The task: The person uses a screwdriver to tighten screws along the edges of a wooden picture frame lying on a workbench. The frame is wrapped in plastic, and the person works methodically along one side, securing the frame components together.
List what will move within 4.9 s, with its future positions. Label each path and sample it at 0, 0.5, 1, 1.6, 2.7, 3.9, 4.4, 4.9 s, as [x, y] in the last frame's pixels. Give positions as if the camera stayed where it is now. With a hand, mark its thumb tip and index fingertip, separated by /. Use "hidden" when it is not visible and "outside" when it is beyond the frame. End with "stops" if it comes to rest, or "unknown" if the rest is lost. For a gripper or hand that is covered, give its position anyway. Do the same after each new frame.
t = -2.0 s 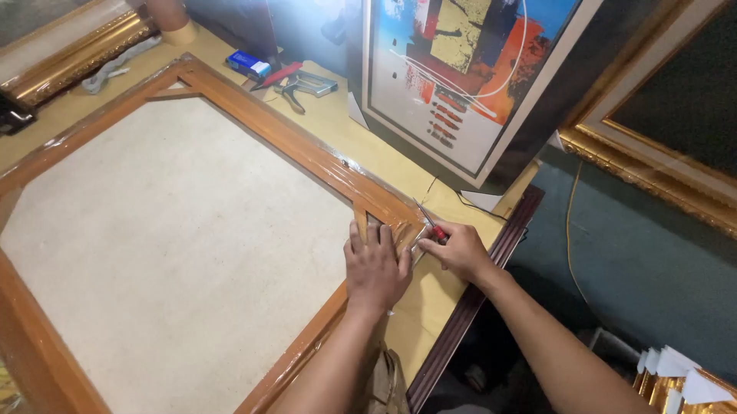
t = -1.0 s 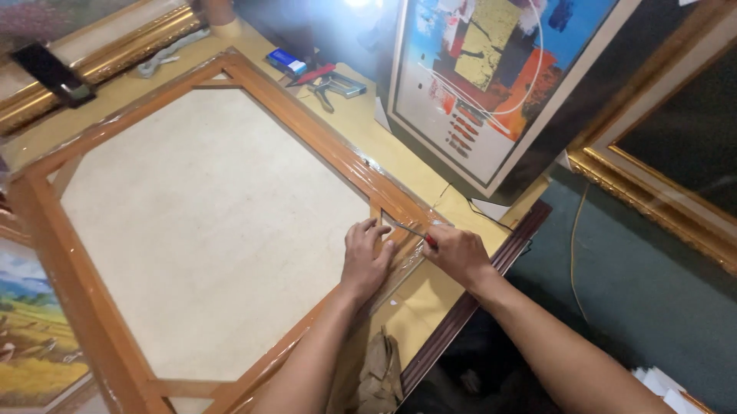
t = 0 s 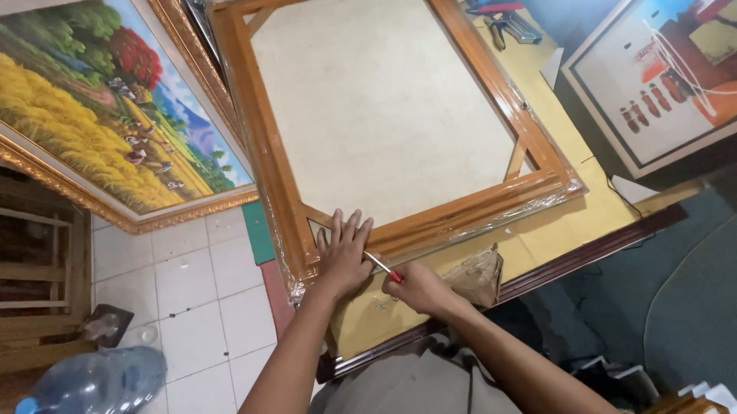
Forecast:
red-handled screwdriver: [390, 273] [428, 248] [553, 222] [564, 222] [561, 222] [564, 220] [554, 224] [553, 220]
left hand: [377, 259]/[371, 223] [380, 257]/[372, 225] [434, 226]/[422, 206] [549, 198]/[509, 179] [542, 200]/[504, 186] stops
right hand: [390, 288]/[396, 294] [419, 263]/[417, 254] [550, 225]/[551, 208] [568, 230]/[560, 217] [560, 234]/[554, 210] [560, 226]/[556, 206] [555, 226]/[552, 211] [552, 225]/[546, 214]

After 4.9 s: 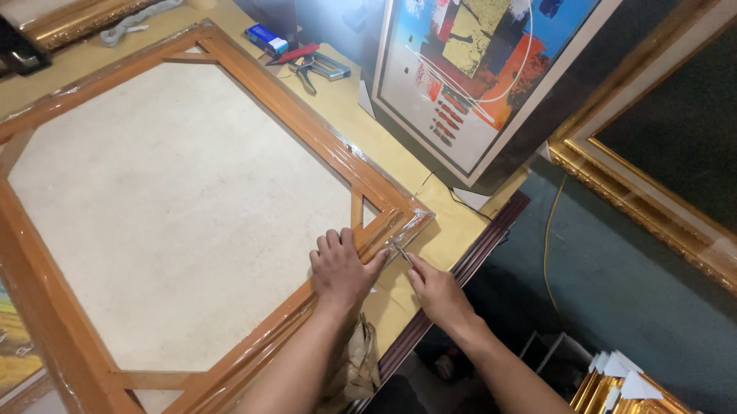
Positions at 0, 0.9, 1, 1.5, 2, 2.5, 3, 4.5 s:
red-handled screwdriver: [410, 262] [418, 255] [418, 248] [467, 238] [428, 233] [402, 252] [254, 408] [406, 251]
left hand: [386, 250]/[351, 246] [387, 254]/[348, 245] [388, 256]/[348, 245] [386, 249]/[351, 246] [386, 253]/[355, 243] [221, 383]/[210, 365] outside [322, 332]/[286, 301]
right hand: [409, 270]/[405, 255] [408, 266]/[414, 268] [408, 258]/[411, 254] [455, 245]/[454, 242] [423, 246]/[428, 243] [388, 267]/[390, 263] outside [407, 264]/[405, 240]

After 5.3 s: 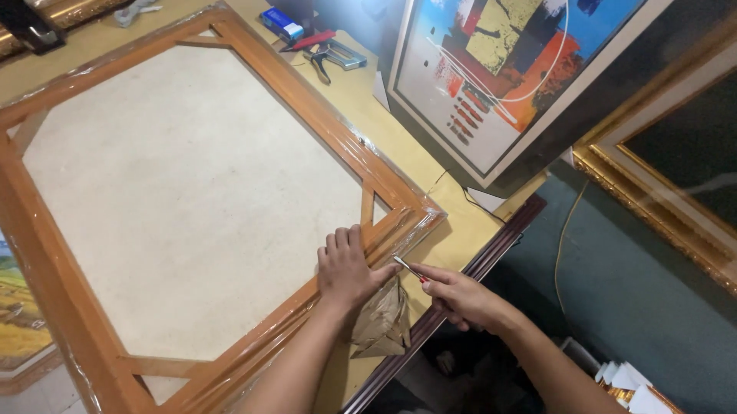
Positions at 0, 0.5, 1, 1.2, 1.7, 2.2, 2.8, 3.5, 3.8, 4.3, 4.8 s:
red-handled screwdriver: [418, 275] [416, 272] [409, 273] [410, 273] [411, 283] [408, 280] [410, 281] [409, 244] [405, 235] [403, 241] [411, 241]
left hand: [398, 268]/[360, 234] [400, 268]/[356, 235] [401, 270]/[356, 233] [402, 271]/[356, 230] [401, 271]/[355, 231] [397, 264]/[356, 230] [386, 255]/[356, 231] stops
right hand: [425, 285]/[414, 266] [422, 283]/[411, 266] [417, 291]/[402, 260] [420, 289]/[405, 258] [413, 289]/[408, 265] [408, 286]/[404, 260] [411, 284]/[399, 268] [390, 262]/[394, 258] [391, 251]/[393, 251] [388, 257]/[390, 256] [392, 259]/[394, 258]

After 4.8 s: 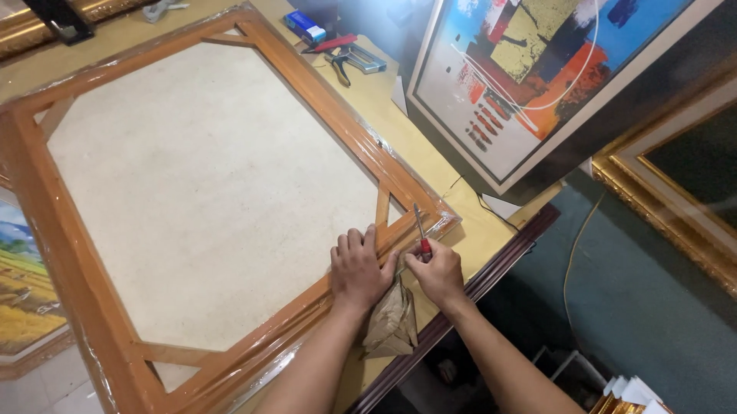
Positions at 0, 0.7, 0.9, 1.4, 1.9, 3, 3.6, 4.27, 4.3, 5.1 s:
red-handled screwdriver: [425, 243] [422, 244] [423, 245] [415, 238] [421, 247] [350, 296] outside [395, 317] [404, 310] [415, 306]
left hand: [396, 254]/[372, 230] [397, 254]/[373, 230] [398, 254]/[373, 230] [397, 254]/[372, 229] [388, 247]/[374, 230] [230, 393]/[231, 368] outside outside outside [375, 380]/[369, 341]
right hand: [406, 260]/[408, 259] [408, 261]/[412, 261] [407, 261]/[407, 256] [407, 252]/[413, 253] [405, 264]/[402, 255] [339, 306]/[361, 325] outside [370, 331]/[379, 318] [382, 323]/[390, 308] [404, 312]/[406, 314]

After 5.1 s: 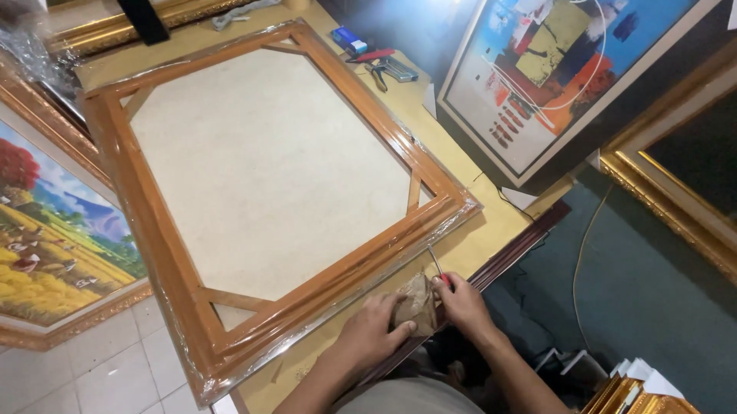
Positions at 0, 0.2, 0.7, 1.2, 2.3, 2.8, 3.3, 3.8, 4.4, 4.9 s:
red-handled screwdriver: [443, 276] [446, 264] [434, 273] [426, 269] [427, 275] [429, 274] [426, 277] [423, 281] [422, 274] [422, 273]
stack of brown cardboard corner protectors: [416, 306] [416, 306] [416, 306] [416, 306] [416, 306] [416, 306] [416, 306] [416, 306] [416, 306] [409, 342]
left hand: [413, 324]/[406, 297] [404, 284]/[403, 270] [401, 268]/[399, 255] [400, 269]/[381, 236] [400, 268]/[380, 236] [401, 268]/[381, 235] [401, 271]/[379, 235] [395, 266]/[378, 237] [412, 299]/[405, 272] [400, 361]/[413, 314]
right hand: [434, 279]/[434, 285] [442, 282]/[442, 268] [438, 280]/[432, 268] [432, 275]/[422, 263] [428, 283]/[423, 267] [432, 281]/[426, 264] [427, 283]/[423, 267] [419, 292]/[419, 283] [425, 273]/[422, 278] [424, 274]/[423, 278]

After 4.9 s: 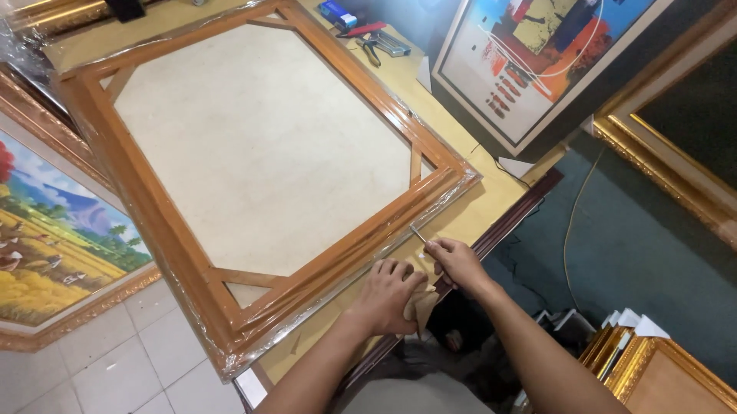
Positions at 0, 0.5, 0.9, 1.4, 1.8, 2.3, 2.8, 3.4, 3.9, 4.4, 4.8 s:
red-handled screwdriver: [426, 243] [424, 243] [422, 248] [420, 247] [423, 243] [442, 229] [413, 215] [417, 214] [425, 215] stops
stack of brown cardboard corner protectors: [419, 308] [323, 217] [293, 216] stops
left hand: [411, 326]/[421, 282] [330, 239]/[314, 198] [390, 235]/[380, 200] [400, 246]/[378, 213] stops
right hand: [428, 243]/[427, 248] [426, 245]/[424, 254] [423, 250]/[419, 255] [414, 251]/[420, 265] [419, 246]/[426, 259] [429, 239]/[444, 245] [410, 225]/[415, 222] [408, 229]/[407, 218] [416, 229]/[417, 224] [410, 224]/[409, 219] [411, 227]/[410, 220]

